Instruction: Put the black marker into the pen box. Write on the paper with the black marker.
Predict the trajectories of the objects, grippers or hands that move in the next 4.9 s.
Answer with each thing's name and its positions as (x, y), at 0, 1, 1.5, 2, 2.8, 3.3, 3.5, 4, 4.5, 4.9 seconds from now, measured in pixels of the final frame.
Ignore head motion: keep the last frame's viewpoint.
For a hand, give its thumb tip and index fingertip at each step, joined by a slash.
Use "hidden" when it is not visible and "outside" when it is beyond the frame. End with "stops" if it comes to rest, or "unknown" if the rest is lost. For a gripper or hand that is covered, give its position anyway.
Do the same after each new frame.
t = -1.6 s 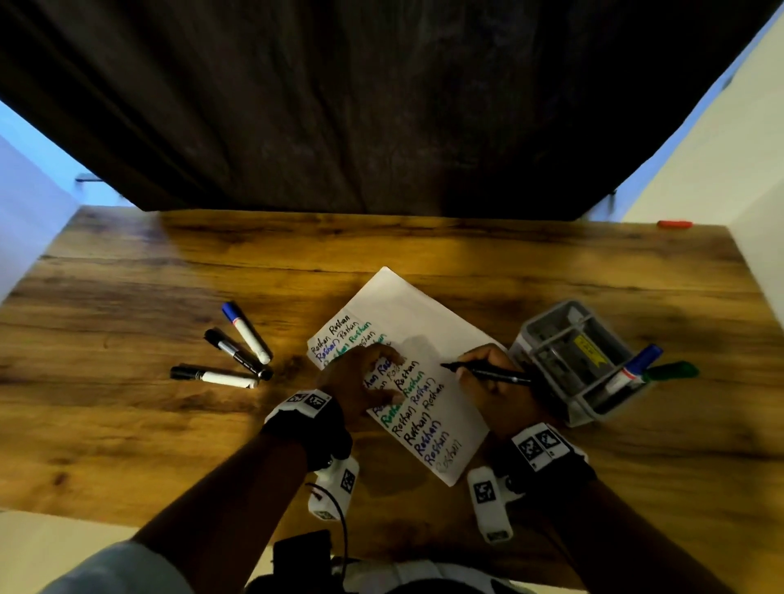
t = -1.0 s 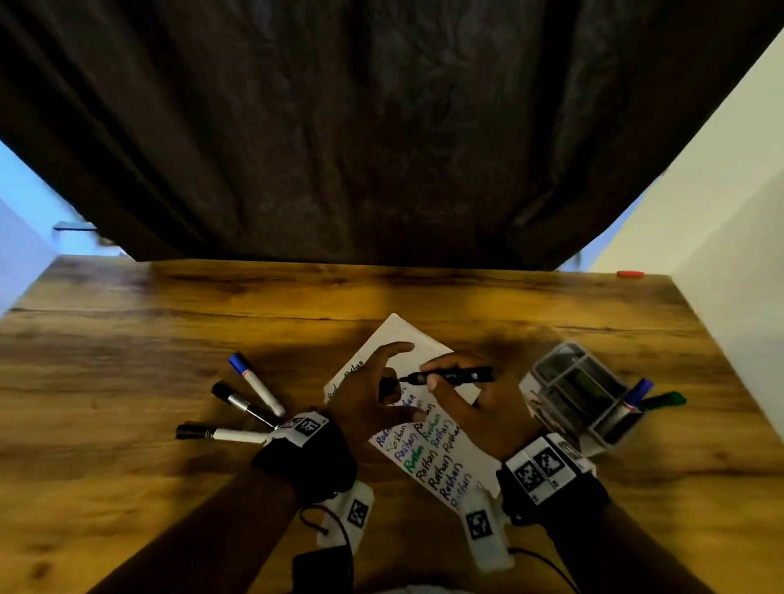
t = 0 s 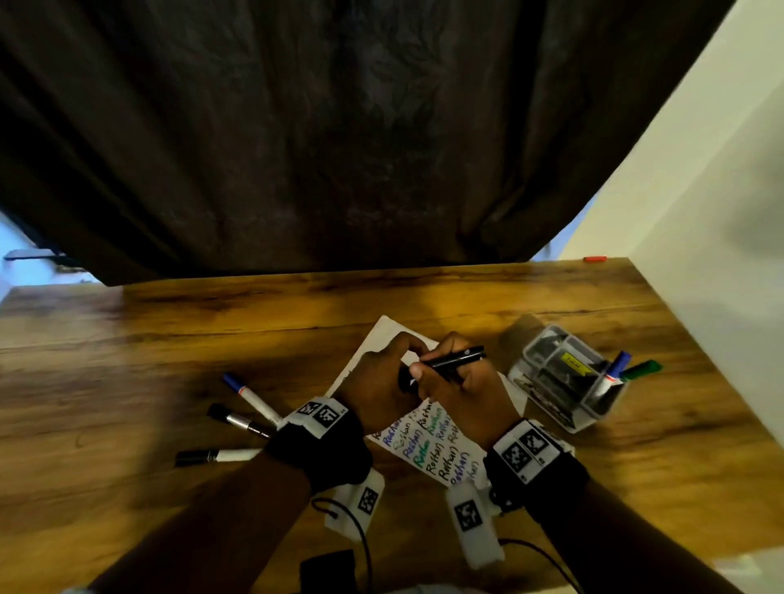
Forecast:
all-black marker: (446, 364) (542, 321) (557, 315) (556, 325) stops
white marker with black cap: (220, 456) (220, 456) (220, 456) (220, 456) (232, 461) (327, 400) (404, 404) (460, 431) (605, 348) (490, 422)
left hand: (423, 390)/(426, 353) (563, 316)/(555, 311) (578, 328)/(565, 303) (459, 343)/(443, 322) (204, 478)/(209, 459) (284, 419)/(291, 412) (357, 423)/(359, 404) (429, 441)/(419, 437) (327, 359)/(312, 370) (433, 437)/(408, 410)
right hand: (415, 367)/(425, 366) (670, 316)/(672, 289) (679, 328)/(681, 296) (549, 331)/(546, 306) (262, 458)/(256, 454) (312, 421)/(311, 385) (371, 390)/(353, 391) (442, 441)/(439, 443) (582, 326)/(558, 349) (481, 427)/(473, 405)

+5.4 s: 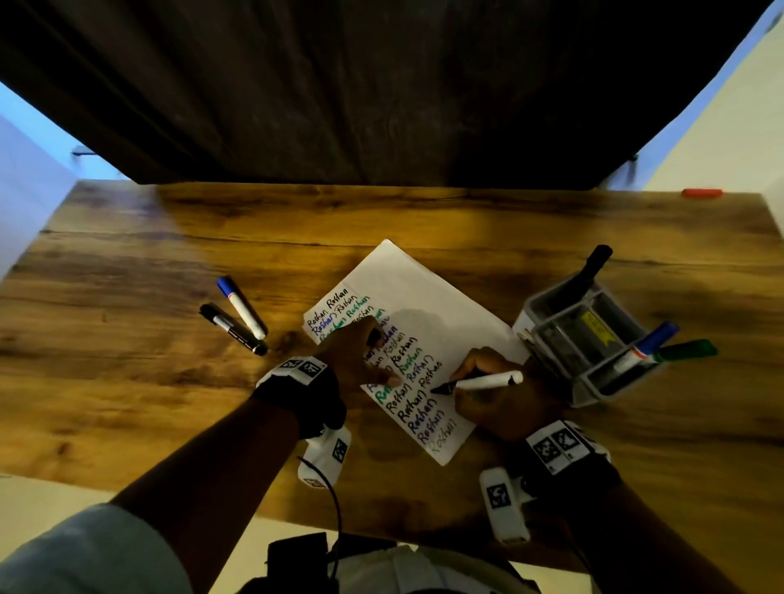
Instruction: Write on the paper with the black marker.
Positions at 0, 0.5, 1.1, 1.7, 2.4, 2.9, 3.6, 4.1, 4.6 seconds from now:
white marker with black cap: (479, 383) (482, 385) (485, 382) (489, 380) (492, 376) (495, 374) (487, 363) (420, 354) (336, 352)
left hand: (402, 379)/(380, 343) (402, 379)/(382, 341) (401, 379)/(380, 344) (402, 379)/(380, 342) (402, 379)/(381, 343) (403, 379)/(380, 344) (402, 381)/(382, 345) (382, 344)/(360, 337) (359, 357)/(346, 349)
right hand: (458, 393)/(460, 384) (462, 394)/(469, 392) (457, 393)/(464, 386) (459, 388)/(466, 388) (466, 379)/(466, 378) (464, 381)/(469, 380) (464, 361)/(461, 354) (419, 349)/(421, 334) (343, 351)/(339, 335)

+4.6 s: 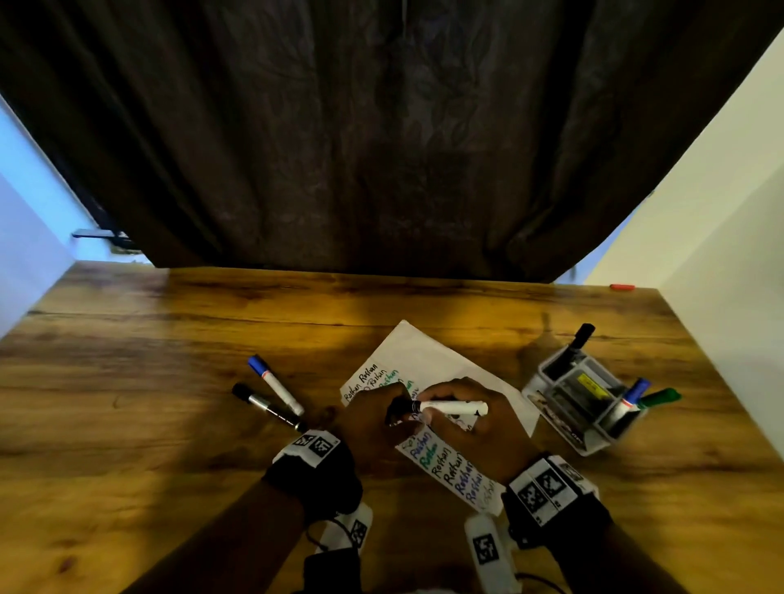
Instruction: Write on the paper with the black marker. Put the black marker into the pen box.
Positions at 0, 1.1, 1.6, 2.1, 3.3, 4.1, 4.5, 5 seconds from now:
white marker with black cap: (442, 408) (445, 389) (508, 390) (577, 343) (566, 355) (570, 348) stops
black marker with silver band: (270, 408) (270, 408) (270, 408) (270, 408) (270, 408) (270, 408) (263, 414) (326, 396)
left hand: (420, 421)/(409, 414) (436, 378)/(430, 373) (524, 387)/(520, 363) (514, 371)/(509, 353) (468, 378)/(466, 364) (245, 408)/(243, 397) (240, 412)/(238, 401) (289, 417)/(284, 379)
right hand: (428, 411)/(424, 398) (472, 392)/(467, 386) (512, 397)/(512, 399) (589, 336)/(607, 353) (571, 328)/(575, 338) (281, 402)/(281, 393) (270, 427)/(282, 411) (332, 408)/(344, 402)

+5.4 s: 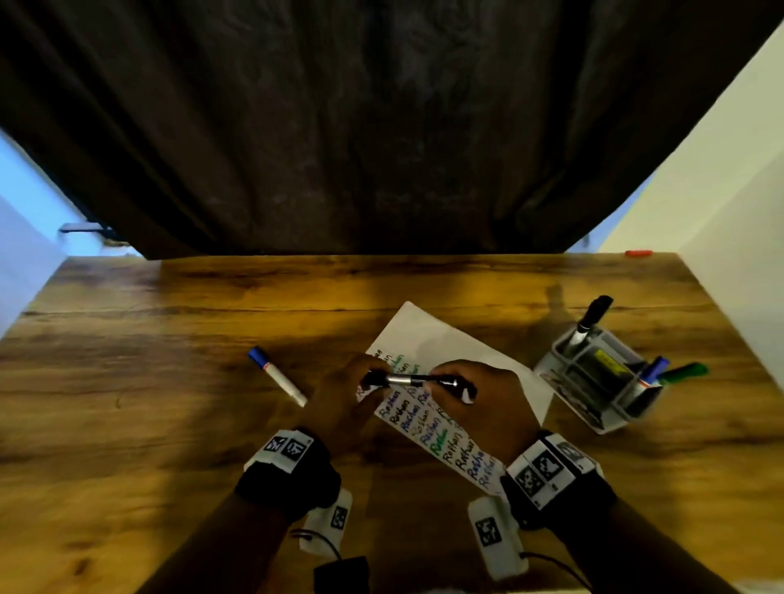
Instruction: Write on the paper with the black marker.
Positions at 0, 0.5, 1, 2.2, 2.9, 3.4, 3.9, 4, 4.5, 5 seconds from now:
black marker with silver band: (418, 381) (479, 390) (566, 339) (504, 420) (503, 419) (504, 420) (507, 419) stops
white paper with handwriting: (456, 392) (456, 392) (456, 392) (435, 382) stops
left hand: (387, 387)/(389, 371) (446, 404)/(437, 399) (315, 397)/(301, 405) (440, 425)/(427, 379) stops
right hand: (428, 384)/(428, 376) (458, 378)/(444, 401) (544, 323)/(532, 357) (488, 427)/(488, 418) (483, 428)/(486, 418) (484, 429)/(489, 416) (486, 425)/(492, 413) stops

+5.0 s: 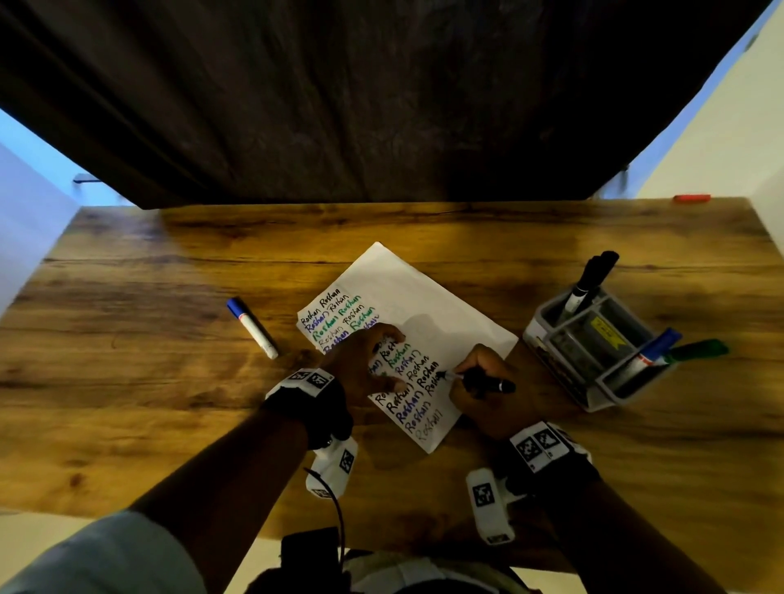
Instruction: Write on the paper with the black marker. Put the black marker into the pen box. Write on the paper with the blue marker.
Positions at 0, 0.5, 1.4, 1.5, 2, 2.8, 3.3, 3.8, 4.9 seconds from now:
black marker with silver band: (478, 381) (481, 374) (428, 310) (418, 309) (385, 314) (415, 313) (546, 332) (669, 281) (616, 287)
white paper with handwriting: (405, 342) (405, 342) (390, 339) stops
left hand: (404, 385)/(399, 337) (405, 386)/(400, 338) (403, 339)/(389, 335) (401, 338)/(387, 332) (381, 336)/(378, 316) (382, 310)/(381, 305) (524, 345)/(517, 318) (545, 344)/(540, 324) (275, 333)/(280, 326)
right hand: (454, 388)/(462, 372) (458, 376)/(468, 367) (413, 314)/(403, 306) (402, 313)/(391, 306) (353, 318)/(349, 314) (423, 318)/(446, 281) (547, 336)/(544, 334) (663, 288)/(681, 280) (351, 285)/(358, 291)

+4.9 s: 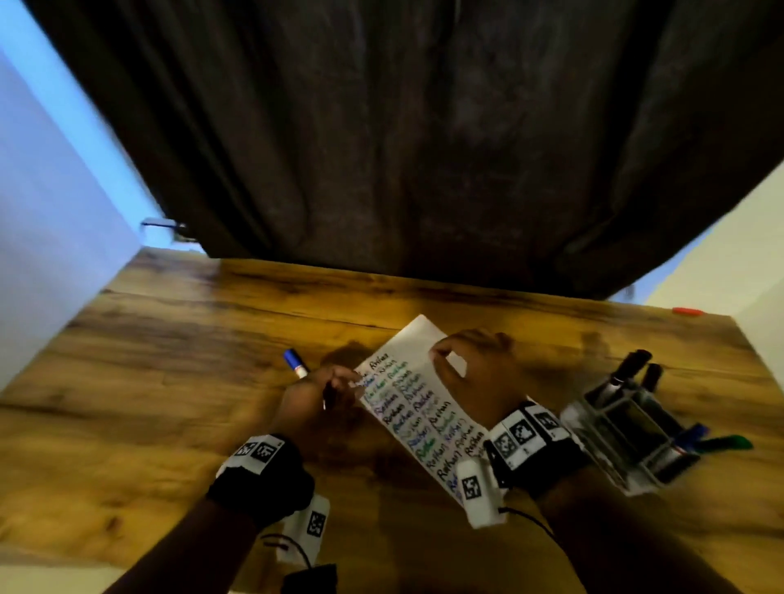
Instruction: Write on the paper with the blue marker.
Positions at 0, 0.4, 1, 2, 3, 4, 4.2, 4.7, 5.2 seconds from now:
white marker with blue cap: (300, 369) (300, 369) (302, 376) (516, 429) (522, 451) (518, 457) (518, 459) (520, 456) (520, 454)
left hand: (355, 388)/(359, 382) (274, 388)/(270, 379) (285, 387)/(287, 374) (482, 429)/(478, 420) (466, 459)/(463, 416) (463, 471)/(460, 417) stops
right hand: (437, 354)/(437, 359) (316, 379)/(323, 359) (320, 393)/(322, 375) (487, 417)/(483, 428) (500, 444)/(501, 433) (496, 451)/(497, 447) (501, 458)/(495, 452) (500, 465)/(502, 454) (499, 441)/(500, 464)

